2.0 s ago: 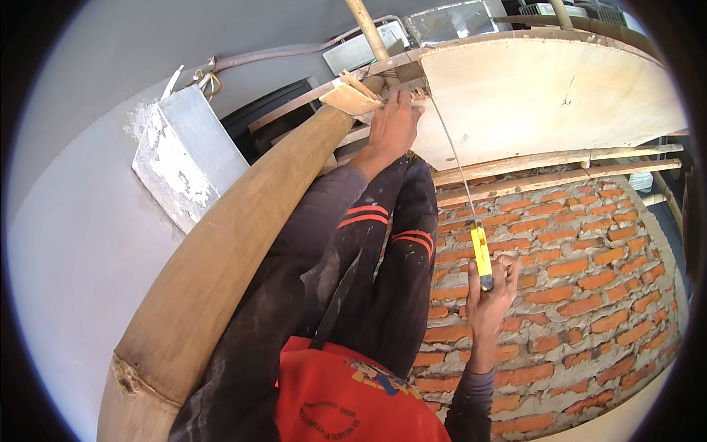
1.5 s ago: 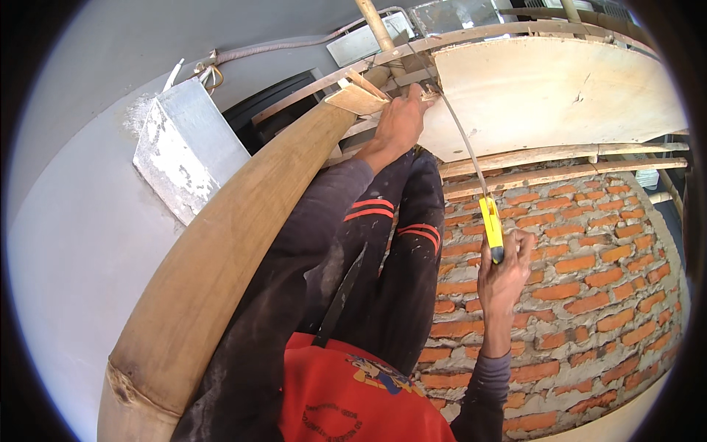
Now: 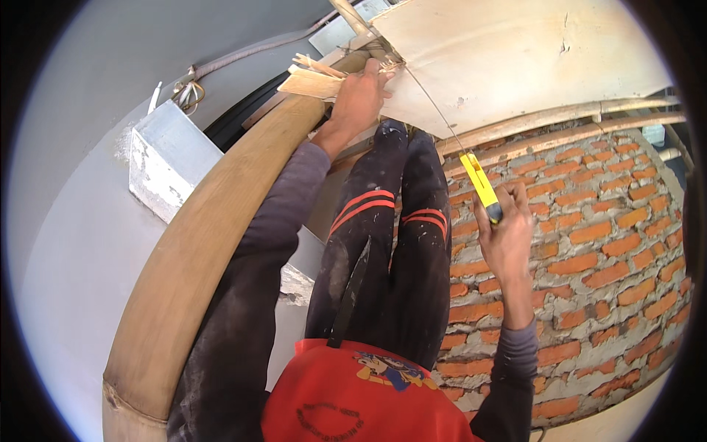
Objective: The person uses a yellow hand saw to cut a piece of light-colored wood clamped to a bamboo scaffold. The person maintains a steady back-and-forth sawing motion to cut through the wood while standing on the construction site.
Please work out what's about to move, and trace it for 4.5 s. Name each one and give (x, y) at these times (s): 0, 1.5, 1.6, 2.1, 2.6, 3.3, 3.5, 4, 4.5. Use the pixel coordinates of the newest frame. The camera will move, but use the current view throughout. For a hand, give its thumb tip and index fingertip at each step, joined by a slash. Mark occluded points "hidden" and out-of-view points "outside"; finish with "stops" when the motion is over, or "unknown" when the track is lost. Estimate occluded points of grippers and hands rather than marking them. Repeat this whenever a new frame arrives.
yellow-handled hand saw: (468, 160) (476, 178) (481, 178) (465, 171) (453, 173) (446, 150) (468, 189) (464, 163) (475, 168)
left hand: (378, 86)/(382, 75) (395, 79)/(380, 77) stops
right hand: (484, 207)/(495, 197) (487, 232)/(500, 211) (488, 228)/(501, 212) (470, 226)/(501, 194) (455, 227)/(469, 174) (456, 201)/(465, 143) (476, 234)/(485, 182) (476, 222)/(481, 175) (481, 207)/(483, 160)

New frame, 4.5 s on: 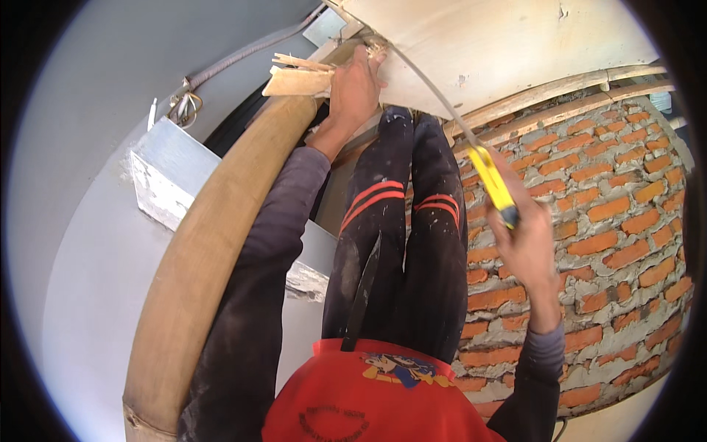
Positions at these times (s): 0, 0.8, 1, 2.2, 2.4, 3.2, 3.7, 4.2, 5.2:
yellow-handled hand saw: (477, 154) (459, 133) (434, 119) (439, 98) (430, 108) (463, 184) (469, 221) (444, 149) (500, 300)
left hand: (384, 62)/(369, 65) (382, 61)/(369, 66) (381, 61)/(368, 69) (381, 59)/(368, 63) (382, 67)/(368, 66) (376, 57)/(365, 64) (377, 59)/(364, 64) (377, 53)/(365, 54) (374, 94)/(357, 68)
right hand: (487, 196)/(486, 144) (480, 191)/(476, 131) (467, 186)/(459, 129) (456, 145)/(451, 101) (452, 171)/(450, 120) (471, 237)/(482, 181) (478, 269)/(491, 220) (456, 198)/(464, 146) (486, 341)/(513, 300)

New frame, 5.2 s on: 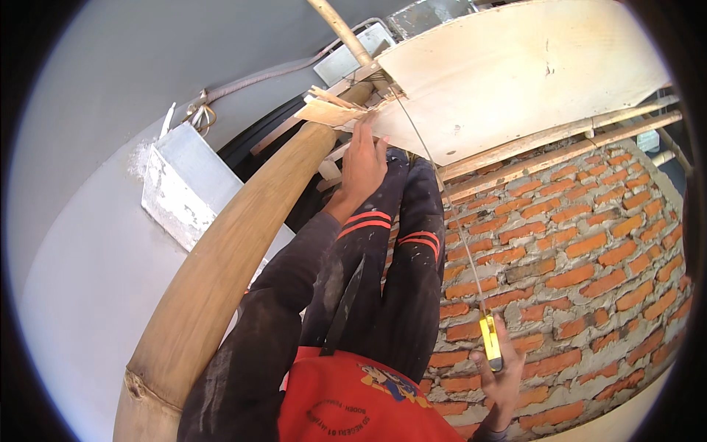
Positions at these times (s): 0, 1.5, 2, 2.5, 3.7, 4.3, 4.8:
yellow-handled hand saw: (485, 316) (440, 199) (443, 194) (457, 220) (451, 216) (444, 190) (467, 235)
left hand: (386, 137)/(374, 113) (389, 114)/(381, 107) stops
right hand: (473, 354)/(496, 315) (441, 235)/(453, 194) (445, 232)/(455, 191) (451, 243)/(460, 201) (450, 249)/(462, 209) (447, 232)/(459, 192) (461, 270)/(478, 228)

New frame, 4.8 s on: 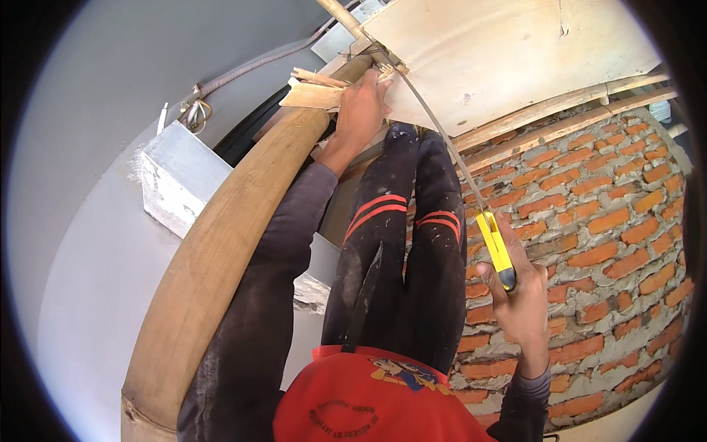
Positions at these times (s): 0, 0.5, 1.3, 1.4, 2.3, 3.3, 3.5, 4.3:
yellow-handled hand saw: (485, 218) (467, 223) (452, 183) (448, 178) (466, 199) (444, 171) (440, 175) (432, 157)
left hand: (386, 82)/(378, 82) (387, 84)/(380, 75) (384, 85)/(374, 81) (384, 86)/(375, 84) (380, 86)/(371, 85) (384, 87)/(371, 87) (382, 97)/(372, 91) (379, 92)/(372, 86)
right hand: (479, 259)/(497, 210) (463, 272)/(486, 218) (453, 228)/(466, 181) (452, 222)/(463, 176) (467, 239)/(477, 192) (458, 222)/(463, 170) (450, 226)/(457, 176) (444, 202)/(452, 153)

